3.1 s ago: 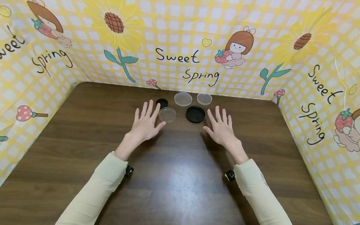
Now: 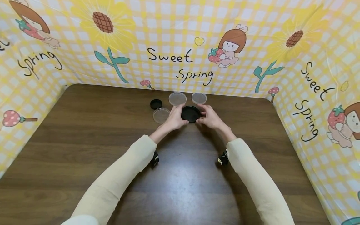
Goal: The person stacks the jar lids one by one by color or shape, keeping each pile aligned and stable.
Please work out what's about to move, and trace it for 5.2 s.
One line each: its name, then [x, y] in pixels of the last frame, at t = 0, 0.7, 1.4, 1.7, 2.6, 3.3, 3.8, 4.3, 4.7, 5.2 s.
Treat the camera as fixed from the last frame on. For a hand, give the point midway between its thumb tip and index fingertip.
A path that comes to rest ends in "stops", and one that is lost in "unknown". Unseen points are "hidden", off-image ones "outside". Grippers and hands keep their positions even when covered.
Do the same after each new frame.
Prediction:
large black lid: [191, 114] [190, 113] [191, 115] [191, 114] [190, 115] [189, 116] [187, 117] [185, 121] [184, 124] [183, 130]
left hand: [181, 112] [181, 113] [181, 114] [181, 114] [180, 115] [179, 115] [177, 116] [175, 120] [174, 124] [172, 129]
right hand: [192, 112] [189, 113] [189, 114] [189, 114] [188, 115] [188, 115] [186, 117] [184, 120] [183, 124] [181, 129]

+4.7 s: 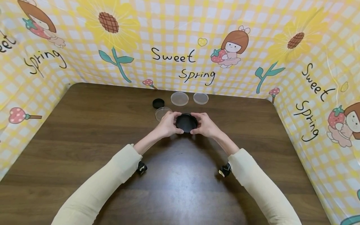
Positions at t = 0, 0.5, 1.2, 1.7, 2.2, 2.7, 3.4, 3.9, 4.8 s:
large black lid: [186, 123] [185, 129] [183, 136] [182, 138] stops
left hand: [176, 123] [175, 128] [172, 136] [172, 138] [173, 138] [173, 138] [172, 137] [165, 130] [145, 99]
right hand: [185, 123] [183, 128] [181, 135] [182, 138] [182, 137] [181, 138] [182, 137] [182, 128] [165, 103]

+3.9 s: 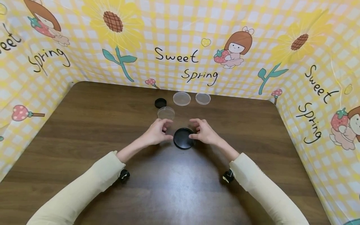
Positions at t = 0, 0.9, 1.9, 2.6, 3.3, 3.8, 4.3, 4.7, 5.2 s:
small black lid: [160, 103] [160, 103] [160, 103] [159, 101] [162, 100] [165, 108] [171, 121] [178, 131] [185, 135]
left hand: [167, 130] [148, 98] [151, 102] [152, 101] [155, 101] [157, 107] [163, 121] [169, 131] [176, 135]
right hand: [184, 128] [168, 103] [157, 101] [156, 101] [158, 100] [162, 107] [168, 120] [175, 130] [183, 135]

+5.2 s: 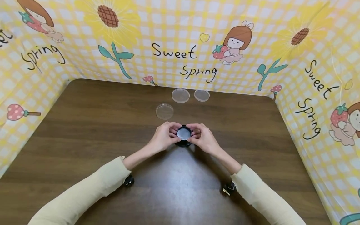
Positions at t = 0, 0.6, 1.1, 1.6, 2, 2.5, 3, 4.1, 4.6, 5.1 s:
left hand: [175, 133] [176, 134] [175, 135] [175, 135] [175, 134] [172, 125] [170, 108] [169, 95] stops
right hand: [182, 133] [181, 133] [181, 134] [180, 135] [180, 133] [181, 130] [182, 111] [178, 96] stops

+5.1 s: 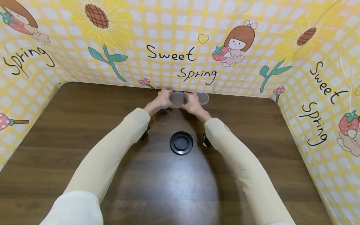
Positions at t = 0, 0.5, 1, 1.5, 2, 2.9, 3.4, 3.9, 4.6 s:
large frosted plastic lid: [178, 98] [179, 99] [181, 104] [183, 110] [186, 114] stops
left hand: [169, 99] [169, 100] [171, 105] [173, 110] [175, 114] [177, 115] [177, 113] [164, 105] [149, 116]
right hand: [176, 99] [177, 100] [179, 105] [182, 109] [184, 114] [186, 114] [186, 114] [181, 110] [159, 115]

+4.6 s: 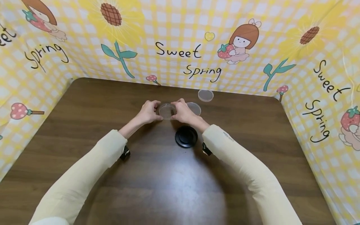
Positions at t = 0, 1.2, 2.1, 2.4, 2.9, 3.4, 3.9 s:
clear plastic lid: [166, 111] [169, 107] [192, 107] [192, 108] stops
left hand: [156, 111] [161, 107] [183, 107] stops
right hand: [165, 110] [169, 106] [190, 106] [190, 107] [190, 110] [192, 115] [190, 110]

